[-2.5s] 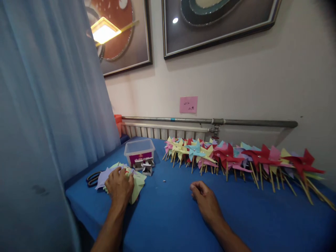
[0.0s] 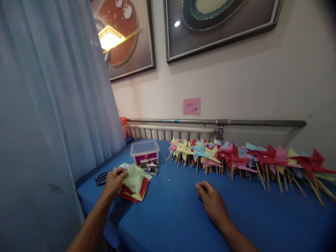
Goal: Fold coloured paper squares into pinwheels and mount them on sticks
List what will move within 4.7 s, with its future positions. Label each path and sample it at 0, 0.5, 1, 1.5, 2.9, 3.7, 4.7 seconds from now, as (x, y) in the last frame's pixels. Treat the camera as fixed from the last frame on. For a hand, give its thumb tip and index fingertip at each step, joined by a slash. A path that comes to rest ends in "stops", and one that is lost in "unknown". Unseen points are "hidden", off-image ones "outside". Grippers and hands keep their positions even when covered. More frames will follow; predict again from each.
light green pinwheel paper: (135, 178) (135, 176) (140, 178) (140, 176) (201, 175) (202, 187) (202, 188)
left hand: (128, 172)/(128, 176) (129, 171)/(126, 173) (133, 184)/(137, 179) (131, 182)/(132, 186) (192, 169)/(189, 172) (194, 178)/(192, 179) (200, 184)/(195, 183)
right hand: (196, 183)/(196, 188) (196, 184)/(195, 189) (195, 184)/(196, 189) (196, 184)/(196, 189) (218, 175)/(201, 169) (201, 180)/(201, 180) (201, 180)/(199, 181)

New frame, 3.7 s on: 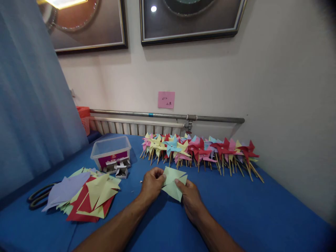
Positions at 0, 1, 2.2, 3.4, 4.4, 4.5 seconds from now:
left hand: (167, 175)/(164, 176) (172, 182)/(167, 180) (171, 178)/(166, 181) (172, 180)/(164, 183) stops

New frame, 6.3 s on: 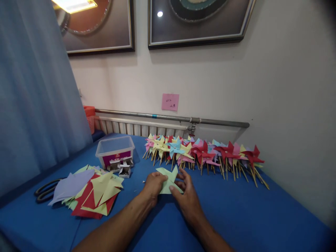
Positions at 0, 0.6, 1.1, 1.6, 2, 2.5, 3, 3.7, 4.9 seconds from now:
light green pinwheel paper: (169, 180) (169, 175) (172, 177) (172, 177) (174, 182) (176, 182) (177, 183) (176, 183) (179, 182)
right hand: (172, 185)/(176, 170) (173, 182)/(170, 185) (174, 180)/(175, 188) (174, 179)/(177, 182) (173, 180)/(175, 176) (177, 180)/(179, 175) stops

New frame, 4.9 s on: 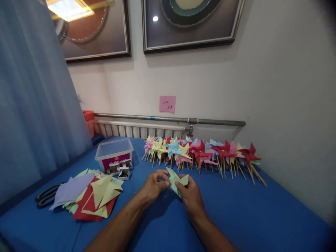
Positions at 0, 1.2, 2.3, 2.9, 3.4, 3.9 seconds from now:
right hand: (175, 180)/(178, 177) (171, 182)/(174, 178) (171, 183)/(173, 180) (171, 184)/(172, 181) (171, 185)/(172, 182) (170, 183)/(173, 179)

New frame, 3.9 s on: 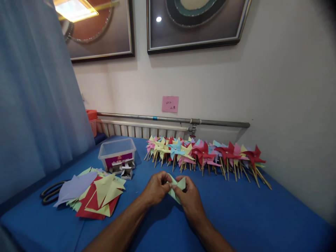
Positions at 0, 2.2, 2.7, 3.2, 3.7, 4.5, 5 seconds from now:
thin wooden stick: hidden hidden (155, 173) (166, 182) hidden hidden hidden
left hand: (172, 185)/(171, 183) (125, 138)/(122, 141) (157, 173)/(155, 177) (167, 184)/(167, 188) (169, 187)/(168, 191) stops
right hand: (173, 183)/(176, 180) (171, 186)/(172, 186) (176, 180)/(178, 179) (172, 181)/(174, 180) stops

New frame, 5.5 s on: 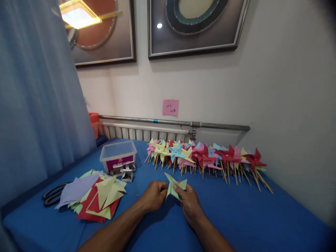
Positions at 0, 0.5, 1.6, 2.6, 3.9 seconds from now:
light green pinwheel paper: (174, 187) (175, 186) (180, 182) (177, 173) (175, 169)
thin wooden stick: hidden hidden (168, 190) (172, 187) (174, 184)
left hand: (168, 191)/(167, 196) (167, 191)/(166, 197) (167, 192)/(167, 195) (174, 190)/(169, 193) (175, 193)/(172, 195)
right hand: (172, 184)/(174, 182) (172, 183)/(174, 182) (180, 179)/(181, 178) (172, 185)/(172, 189) (173, 182)/(175, 187)

